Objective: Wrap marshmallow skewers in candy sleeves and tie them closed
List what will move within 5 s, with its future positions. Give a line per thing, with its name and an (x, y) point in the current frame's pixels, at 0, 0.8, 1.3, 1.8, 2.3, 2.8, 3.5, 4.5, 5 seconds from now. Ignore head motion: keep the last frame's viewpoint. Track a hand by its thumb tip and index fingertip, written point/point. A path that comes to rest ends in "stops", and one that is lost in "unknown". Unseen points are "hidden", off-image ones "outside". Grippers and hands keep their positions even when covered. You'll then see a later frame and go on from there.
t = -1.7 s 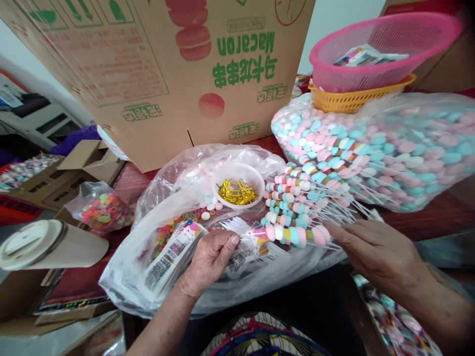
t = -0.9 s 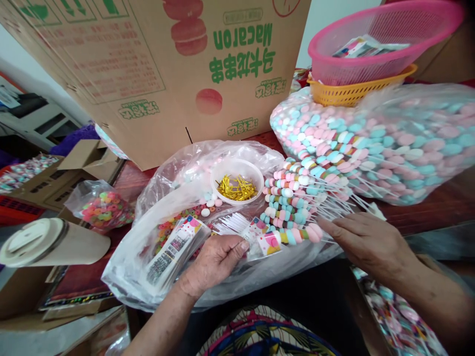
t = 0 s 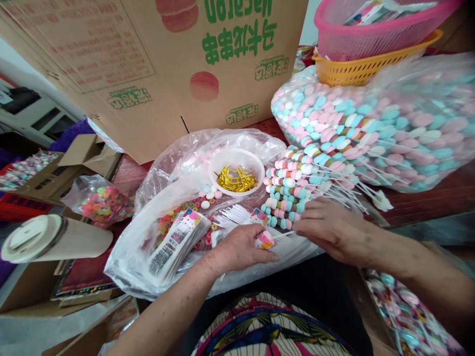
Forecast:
pastel marshmallow skewer: (252, 239) (252, 259) (239, 265) (223, 270) (212, 260) (203, 251) (207, 250) (224, 234) (236, 240)
clear printed candy sleeve: (249, 239) (251, 263) (238, 268) (221, 275) (211, 264) (203, 255) (206, 254) (225, 237) (237, 245)
gold twist tie: hidden hidden hidden hidden hidden hidden (235, 170) (235, 199) (244, 217)
left hand: (282, 261)/(273, 245) (260, 236)/(257, 252) (246, 248)/(245, 258) (235, 238)/(234, 248) (231, 257)/(236, 255) (209, 229)/(211, 235) (211, 225)/(214, 233) (229, 207)/(229, 210) unknown
right hand: (298, 232)/(295, 239) (263, 232)/(259, 229) (245, 241)/(252, 252) (241, 235)/(231, 236) (246, 262)/(250, 277) (238, 178)/(239, 182) (235, 172)/(242, 176) (241, 210)/(228, 195) (249, 225)/(246, 223)

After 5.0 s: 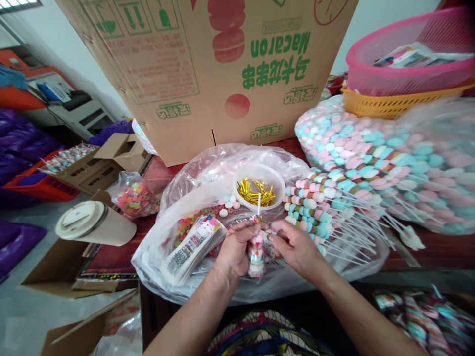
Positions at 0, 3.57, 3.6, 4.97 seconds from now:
right hand: (271, 238)/(266, 236) (395, 288)/(381, 279) (372, 283)/(362, 276) (277, 250)/(280, 257)

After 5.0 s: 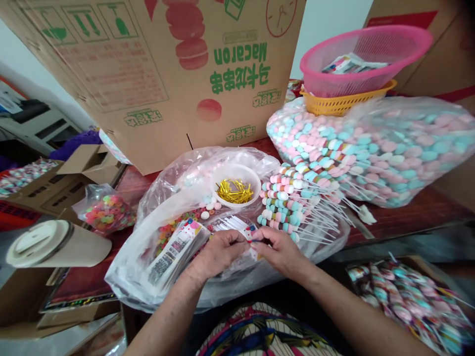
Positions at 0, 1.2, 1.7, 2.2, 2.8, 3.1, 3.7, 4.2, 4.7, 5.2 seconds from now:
pastel marshmallow skewer: hidden (303, 195) (279, 237) (273, 241) (256, 248) (249, 243) (234, 249) (235, 249) (224, 267) (215, 249)
clear printed candy sleeve: (241, 242) (232, 232) (242, 243) (244, 245) (245, 248) (244, 244) (230, 251) (234, 252) (223, 271) (215, 252)
left hand: (252, 247)/(246, 255) (233, 233)/(237, 236) (243, 236)/(238, 245) (267, 261)/(260, 261) (266, 274)/(258, 263) (271, 260)/(268, 251) (241, 243)/(238, 254) (237, 231)/(238, 237) unknown
right hand: (253, 243)/(257, 250) (323, 216)/(315, 210) (322, 231)/(304, 229) (308, 227)/(291, 232) (290, 237)/(286, 247) (279, 231)/(276, 239) (262, 224)/(263, 233) (235, 231)/(240, 241) (242, 241)/(230, 238) (229, 209)/(233, 218)

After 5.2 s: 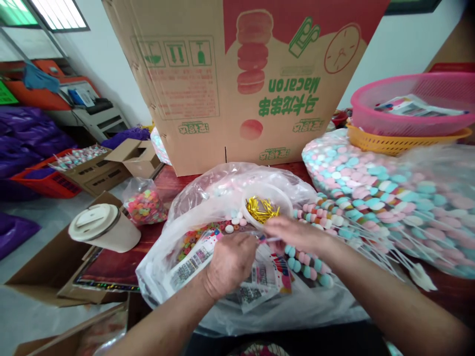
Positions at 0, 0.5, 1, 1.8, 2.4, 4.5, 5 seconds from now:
pastel marshmallow skewer: (246, 267) (239, 247) (265, 258) (275, 267) (267, 276) hidden hidden
clear printed candy sleeve: (245, 271) (239, 251) (264, 262) (273, 271) (266, 280) hidden hidden
gold twist tie: hidden (265, 201) (278, 246) (282, 244) (278, 247) hidden hidden
left hand: (254, 247)/(257, 247) (246, 224)/(245, 227) (274, 234)/(270, 235) (284, 248)/(283, 258) (281, 248)/(270, 237) unknown
right hand: (262, 227)/(265, 238) (264, 204)/(262, 210) (284, 244)/(282, 251) (280, 249)/(288, 257) (274, 248)/(283, 262) unknown

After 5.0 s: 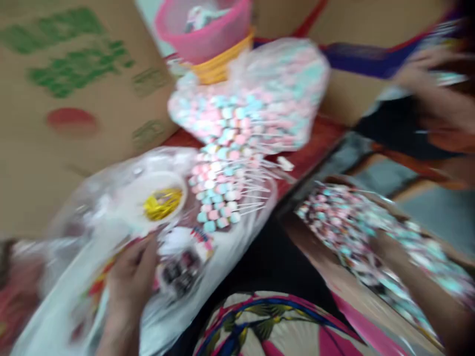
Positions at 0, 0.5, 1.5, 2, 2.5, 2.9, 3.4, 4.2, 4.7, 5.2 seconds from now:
pastel marshmallow skewer: hidden (213, 231) hidden hidden hidden hidden (212, 230) (186, 235) (180, 239) (156, 212)
clear printed candy sleeve: hidden (186, 257) (177, 259) (170, 260) (170, 264) (172, 260) (158, 249) (146, 262) (162, 268) (159, 266)
left hand: (162, 246)/(163, 241) (186, 258)/(177, 258) (174, 252)/(180, 257) (174, 249)/(174, 255) (179, 264)/(176, 267) (177, 261)/(182, 260) (153, 259)/(161, 258) (129, 272)/(148, 271) (175, 260)/(178, 253) (156, 258)/(167, 262)

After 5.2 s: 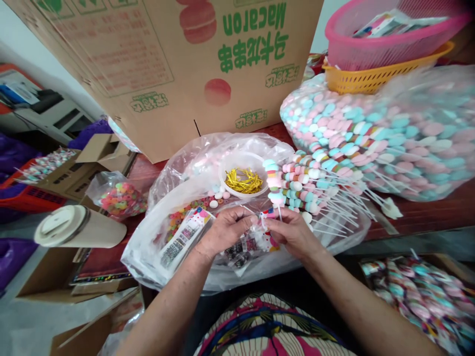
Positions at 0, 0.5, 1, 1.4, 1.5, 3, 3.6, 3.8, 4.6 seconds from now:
pastel marshmallow skewer: (274, 182) (296, 177) (296, 211) (301, 209) (300, 210) hidden (298, 220) (300, 226) (305, 220)
left hand: (259, 218)/(255, 226) (242, 224)/(245, 234) (239, 222)/(244, 226) (242, 220)/(240, 232) (241, 219)/(238, 232) (245, 218)/(238, 231) (248, 223)/(239, 233) stops
right hand: (264, 219)/(267, 222) (294, 211)/(297, 221) (337, 218)/(320, 214) (351, 212)/(334, 207) (351, 212)/(333, 209) unknown

